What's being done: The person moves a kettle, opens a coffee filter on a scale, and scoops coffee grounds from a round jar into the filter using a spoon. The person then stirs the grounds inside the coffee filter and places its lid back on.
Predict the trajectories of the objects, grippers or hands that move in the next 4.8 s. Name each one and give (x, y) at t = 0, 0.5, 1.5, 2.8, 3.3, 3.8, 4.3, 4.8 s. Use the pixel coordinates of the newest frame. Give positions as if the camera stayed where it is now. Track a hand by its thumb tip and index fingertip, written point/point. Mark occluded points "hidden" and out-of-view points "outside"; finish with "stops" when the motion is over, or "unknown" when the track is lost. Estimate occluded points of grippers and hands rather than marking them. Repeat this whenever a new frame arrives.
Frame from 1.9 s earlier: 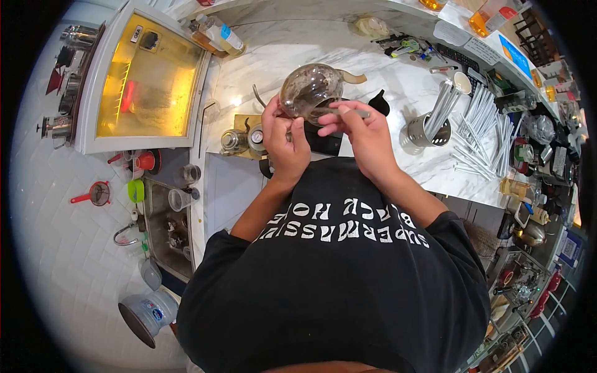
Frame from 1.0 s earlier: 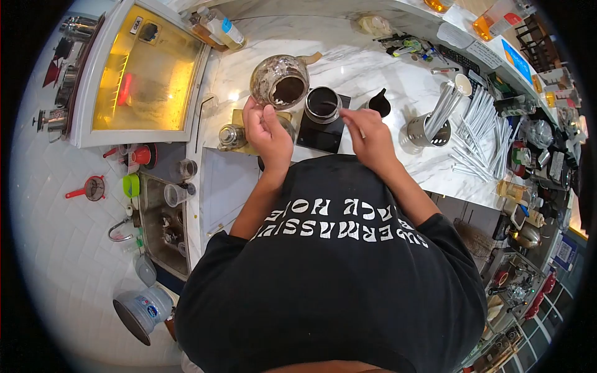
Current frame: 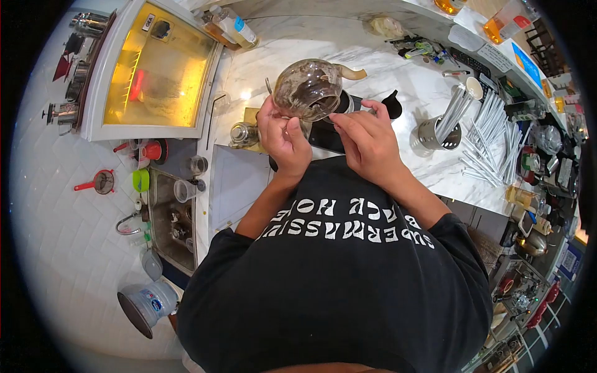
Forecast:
round glass teapot with coffee grounds: (309, 90) (316, 89) (293, 85) (312, 86) (320, 87) (320, 88) (322, 96) (299, 99)
metal scooping spoon: (327, 115) (337, 105) (356, 103) (321, 105) hidden hidden hidden (306, 128)
left hand: (297, 116)/(291, 123) (304, 114)/(298, 119) (278, 109)/(278, 108) (296, 111)/(294, 118) (300, 113)/(299, 119) (303, 114)/(301, 121) (303, 121)/(301, 129) (280, 130)/(281, 123)
right hand: (341, 128)/(334, 116) (352, 104)/(336, 99) (368, 116)/(364, 106) (335, 122)/(329, 109) (334, 119)/(326, 103) (338, 123)/(328, 112) (338, 123)/(328, 115) (324, 142)/(310, 132)

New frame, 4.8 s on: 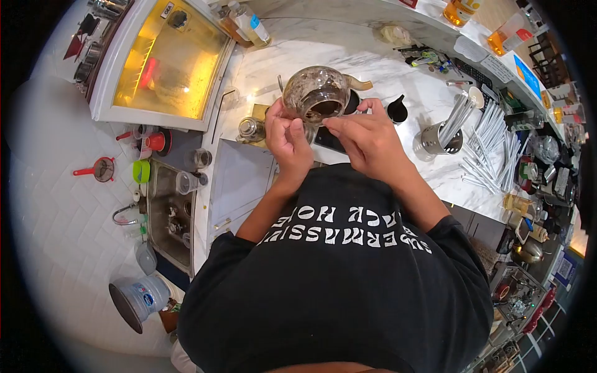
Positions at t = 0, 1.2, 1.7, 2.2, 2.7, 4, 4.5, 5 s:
round glass teapot with coffee grounds: (316, 93) (268, 88) (277, 86) (302, 75) (300, 80) (294, 88) (294, 92) (300, 91)
metal scooping spoon: (324, 118) (276, 114) (289, 109) (321, 90) (334, 101) (304, 112) (302, 118) (306, 117)
left hand: (296, 120)/(296, 115) (250, 115)/(252, 120) (257, 111)/(259, 115) (285, 94)/(281, 103) (279, 96)/(283, 103) (272, 109)/(278, 112) (275, 116)/(274, 120) (282, 111)/(279, 119)
right hand: (340, 133)/(328, 122) (290, 126)/(278, 116) (297, 121)/(293, 112) (334, 92)/(323, 89) (352, 107)/(343, 101) (325, 134)/(313, 125) (314, 134)/(304, 122) (312, 132)/(311, 122)

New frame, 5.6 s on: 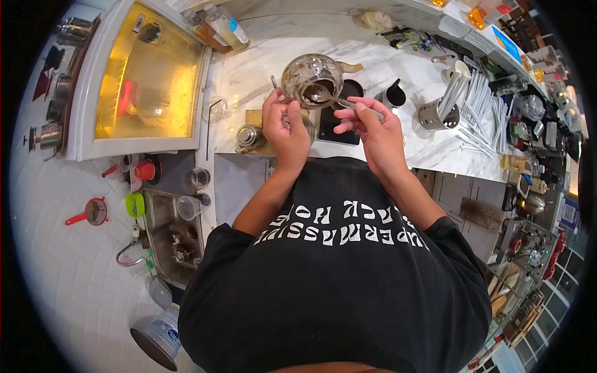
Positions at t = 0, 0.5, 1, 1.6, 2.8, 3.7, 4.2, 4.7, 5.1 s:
round glass teapot with coffee grounds: (312, 80) (303, 82) (298, 88) (312, 92) (313, 99) (316, 98) (323, 95) (336, 89) (348, 82)
metal scooping spoon: (344, 103) (384, 100) (367, 103) (325, 112) (324, 126) (331, 129) (351, 114) (356, 120) (377, 95)
left hand: (296, 102)/(294, 110) (283, 104)/(287, 110) (280, 110)/(283, 115) (291, 117)/(290, 121) (298, 122)/(293, 126) (301, 123)/(297, 128) (309, 121)/(303, 124) (325, 116)/(317, 119) (336, 106)/(329, 110)
right hand: (358, 103)/(347, 99) (395, 110)/(388, 104) (369, 120)/(367, 109) (336, 129)/(328, 118) (334, 137)/(331, 128) (342, 132)/(332, 129) (364, 114)/(349, 111) (363, 120)/(352, 120) (391, 96)/(376, 94)

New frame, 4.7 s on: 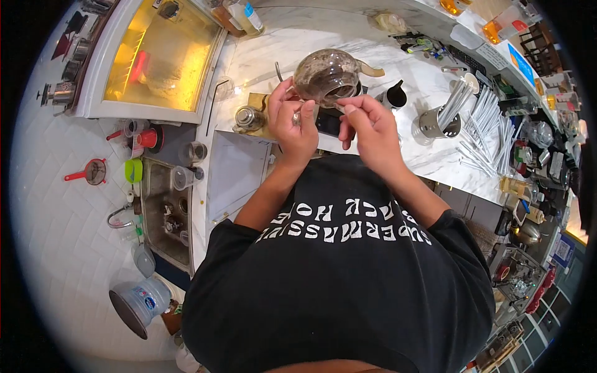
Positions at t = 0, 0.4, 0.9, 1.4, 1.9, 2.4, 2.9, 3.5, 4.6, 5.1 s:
round glass teapot with coffee grounds: (326, 76) (340, 72) (324, 57) (313, 58) (315, 59) (317, 59) (329, 61) (337, 65) (340, 64) (329, 60)
metal scooping spoon: (340, 107) (365, 86) (372, 80) (366, 93) (366, 93) (364, 90) (361, 79) (357, 84) (355, 88) (362, 79)
left hand: (311, 101)/(305, 104) (324, 93)/(319, 97) (310, 77)/(309, 84) (299, 78)/(301, 85) unknown
right hand: (346, 108)/(336, 107) (379, 88)/(364, 85) (390, 87)/(377, 84) (373, 104)/(368, 93) (373, 106)/(368, 95) (374, 105)/(369, 95) (373, 100)/(370, 84) (366, 101)/(362, 89) (368, 84)/(353, 86) (377, 82)/(363, 77)

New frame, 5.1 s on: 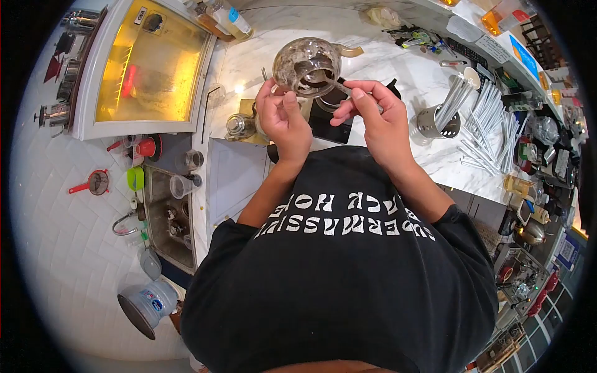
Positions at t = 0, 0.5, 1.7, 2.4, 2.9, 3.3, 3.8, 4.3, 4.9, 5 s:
round glass teapot with coffee grounds: (307, 67) (285, 68) (287, 76) (323, 88) (340, 127) (374, 143) (424, 159) (432, 156) stops
metal scooping spoon: (340, 88) (369, 90) (354, 98) (339, 106) (356, 142) (385, 152) (436, 161) (443, 157) stops
left hand: (290, 92)/(291, 98) (268, 93)/(273, 94) (270, 98)/(278, 106) (298, 102)/(298, 114) (310, 131)/(310, 142) (344, 141)/(341, 149) (410, 150)/(407, 154) (421, 150)/(415, 152) (390, 150)/(383, 149) (377, 155)/(371, 154)
right hand: (356, 90)/(342, 85) (384, 99)/(373, 92) (363, 111)/(360, 101) (348, 115)/(345, 103) (391, 159)/(396, 138) (422, 175)/(425, 166) (459, 190)/(462, 184) (457, 187)/(461, 180) (441, 176)/(443, 166) (433, 168)/(435, 157)

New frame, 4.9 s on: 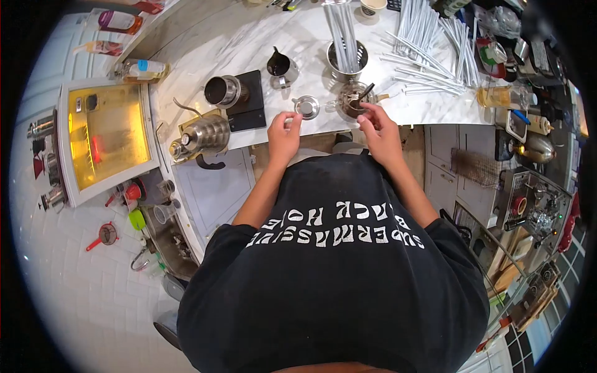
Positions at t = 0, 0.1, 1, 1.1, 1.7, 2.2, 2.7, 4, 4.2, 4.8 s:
thin metal stirring spoon: (276, 52) (276, 52) (268, 61) (264, 61) (198, 97) (202, 97) (209, 94) (201, 101) (210, 106) (206, 97)
left hand: (298, 115)/(295, 116) (287, 126)/(285, 126) (216, 129)/(220, 124) (208, 126)/(212, 121) (189, 101)/(191, 89) (196, 91)/(201, 86) (200, 90)/(204, 84) (208, 87)/(211, 82) stops
right hand: (360, 118)/(361, 106) (341, 113)/(342, 100) (268, 67)/(273, 64) (270, 62)/(271, 58) (208, 102)/(202, 95) (214, 101)/(207, 95) (222, 102)/(214, 96) (215, 110)/(206, 104) (222, 111)/(212, 104) (220, 104)/(210, 97)

